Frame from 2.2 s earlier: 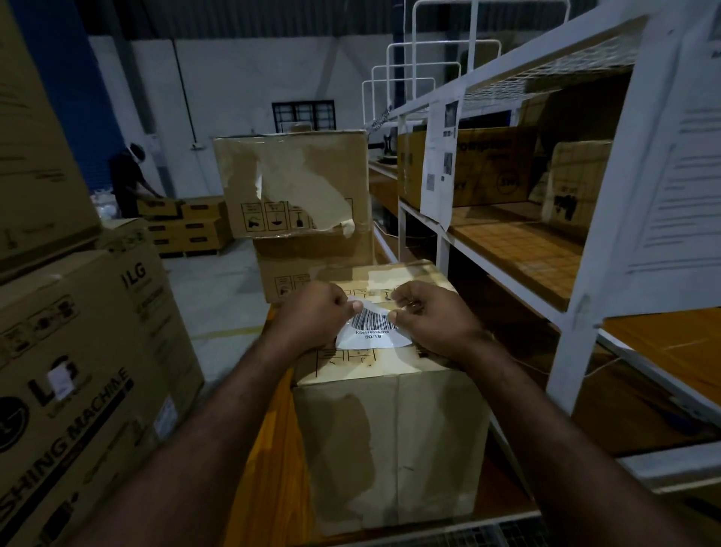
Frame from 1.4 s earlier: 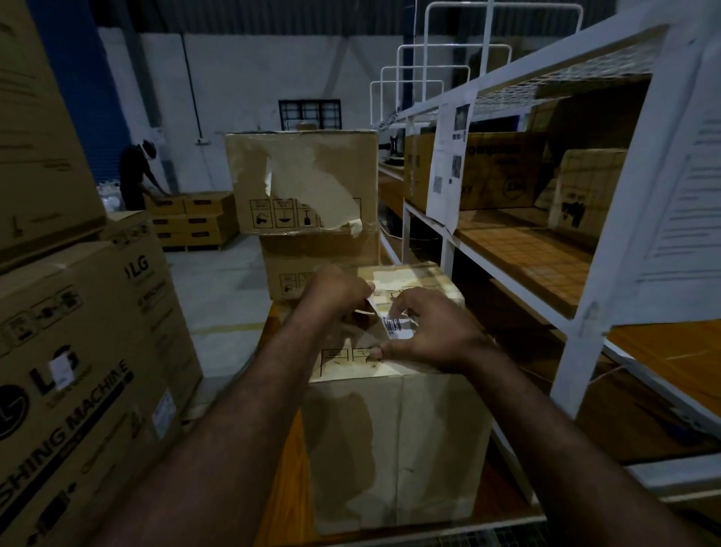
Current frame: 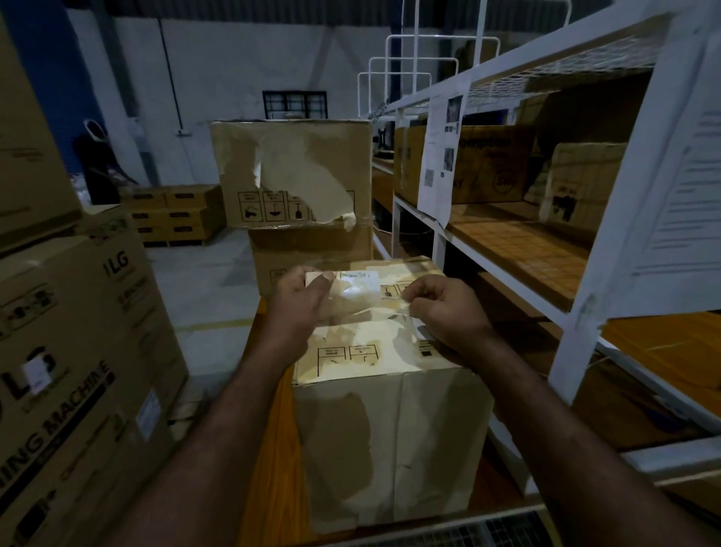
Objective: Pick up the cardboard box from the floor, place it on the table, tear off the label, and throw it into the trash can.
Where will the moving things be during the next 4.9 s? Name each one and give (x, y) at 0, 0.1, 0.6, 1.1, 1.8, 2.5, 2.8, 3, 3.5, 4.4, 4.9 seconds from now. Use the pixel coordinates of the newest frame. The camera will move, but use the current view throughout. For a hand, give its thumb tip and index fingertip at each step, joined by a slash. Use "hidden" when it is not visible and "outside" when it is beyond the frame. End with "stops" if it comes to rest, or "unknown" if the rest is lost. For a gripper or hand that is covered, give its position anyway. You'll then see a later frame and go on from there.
white barcode label: (350, 292) (337, 278) (348, 239) (335, 251) (336, 264) (325, 270) (328, 272) (319, 274) (328, 274) stops
left hand: (326, 271)/(331, 274) (308, 261)/(310, 263) (340, 253)/(335, 257) (330, 261)/(321, 264) (329, 269)/(317, 266) (323, 274)/(311, 269) (326, 273)/(314, 266) (317, 274)/(306, 267) (326, 274)/(313, 267) (322, 275)/(312, 267) (320, 274)/(306, 265)
right hand: (412, 304)/(402, 301) (410, 305)/(400, 301) (362, 334)/(365, 308) (314, 356)/(343, 314) (313, 366)/(343, 325) (304, 404)/(328, 347) (324, 366)/(347, 327) (298, 361)/(327, 313) (317, 386)/(342, 336) (325, 357)/(360, 315) (313, 362)/(347, 324)

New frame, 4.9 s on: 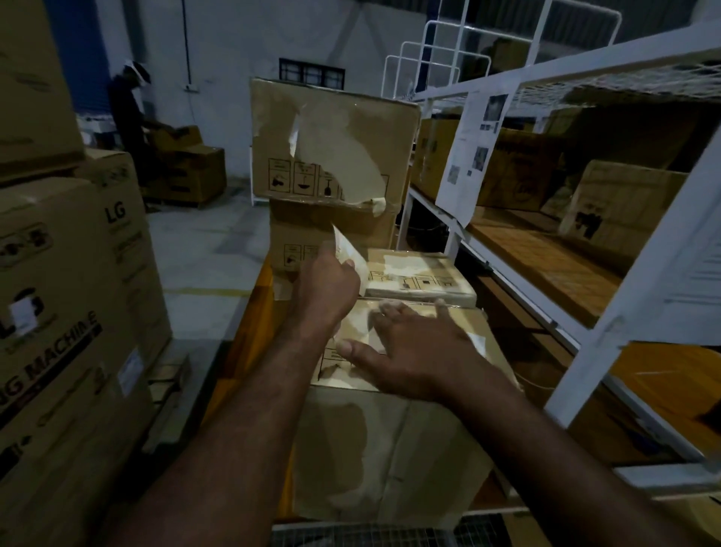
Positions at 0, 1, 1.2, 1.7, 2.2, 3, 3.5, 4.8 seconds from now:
right hand: (342, 344)/(368, 310) (354, 336)/(379, 303) (354, 373)/(369, 324) (360, 340)/(379, 305) (336, 354)/(362, 318) (372, 355)/(373, 324) (360, 360)/(357, 341) (383, 327)/(418, 309)

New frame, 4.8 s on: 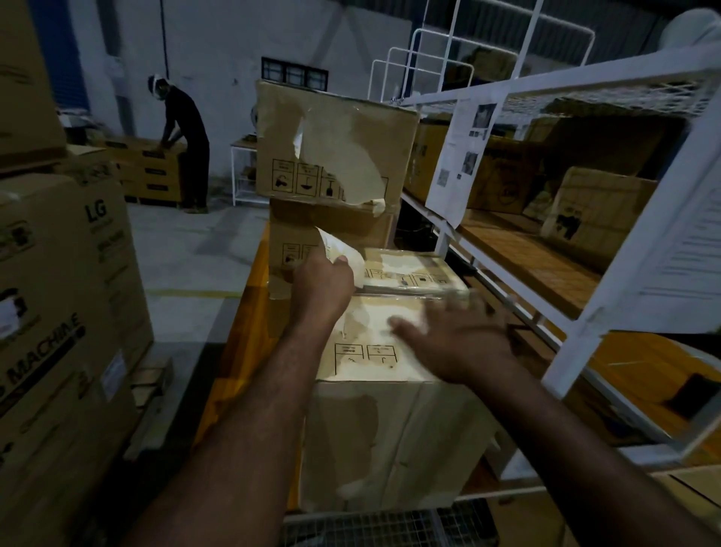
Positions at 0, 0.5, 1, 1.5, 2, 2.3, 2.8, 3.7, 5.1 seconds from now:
worn cardboard box with torn patches: (399, 401) (399, 401) (367, 397) (300, 390) (303, 367) (309, 350) (292, 354) stops
white barcode label: (342, 256) (345, 255) (313, 248) (273, 224) (301, 246) (306, 249) (317, 277) outside outside
left hand: (346, 254)/(336, 251) (346, 252)/(340, 252) (304, 242)/(300, 239) (263, 230)/(260, 217) (293, 254)/(282, 253) (298, 255)/(290, 253) (282, 287)/(295, 283) outside outside
right hand: (390, 320)/(418, 304) (382, 345)/(399, 320) (430, 323)/(445, 326) (330, 375)/(367, 296) (331, 341)/(358, 284) (333, 321)/(357, 272) (349, 220)/(341, 254) outside outside

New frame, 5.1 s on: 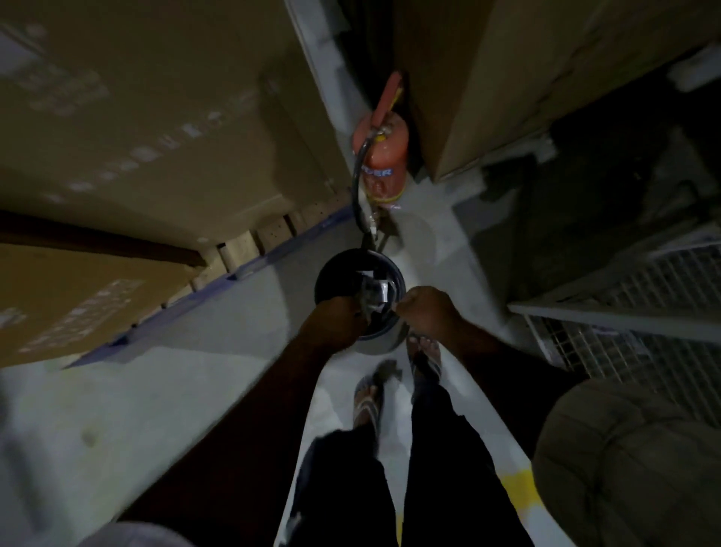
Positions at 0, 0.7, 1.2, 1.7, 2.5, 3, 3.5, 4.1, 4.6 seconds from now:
left hand: (367, 317)/(364, 311) outside outside outside outside outside unknown
right hand: (399, 305)/(406, 311) outside outside outside outside outside unknown

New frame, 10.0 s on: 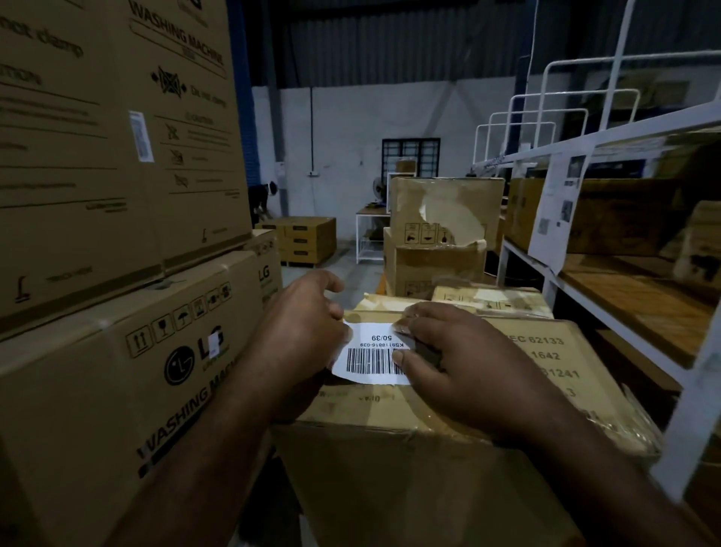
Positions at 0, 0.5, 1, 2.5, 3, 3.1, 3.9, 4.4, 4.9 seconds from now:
white barcode label with clear tape: (372, 353) (384, 337) (381, 328) (382, 322) (388, 295) (393, 294) (364, 240) (369, 249) (366, 259)
left hand: (345, 327)/(342, 276) (354, 295)/(362, 285) (371, 296)/(375, 302) (369, 309)/(366, 303) (371, 306)/(367, 294) (380, 314)/(376, 302) (362, 246)/(363, 246) (370, 251)/(362, 254) (360, 252)/(357, 261)
right hand: (391, 344)/(388, 314) (399, 326)/(400, 299) (396, 317)/(401, 289) (426, 296)/(419, 280) (433, 282)/(428, 296) (436, 270)/(430, 287) (423, 267)/(426, 289) (340, 329)/(372, 338) (314, 353)/(376, 332)

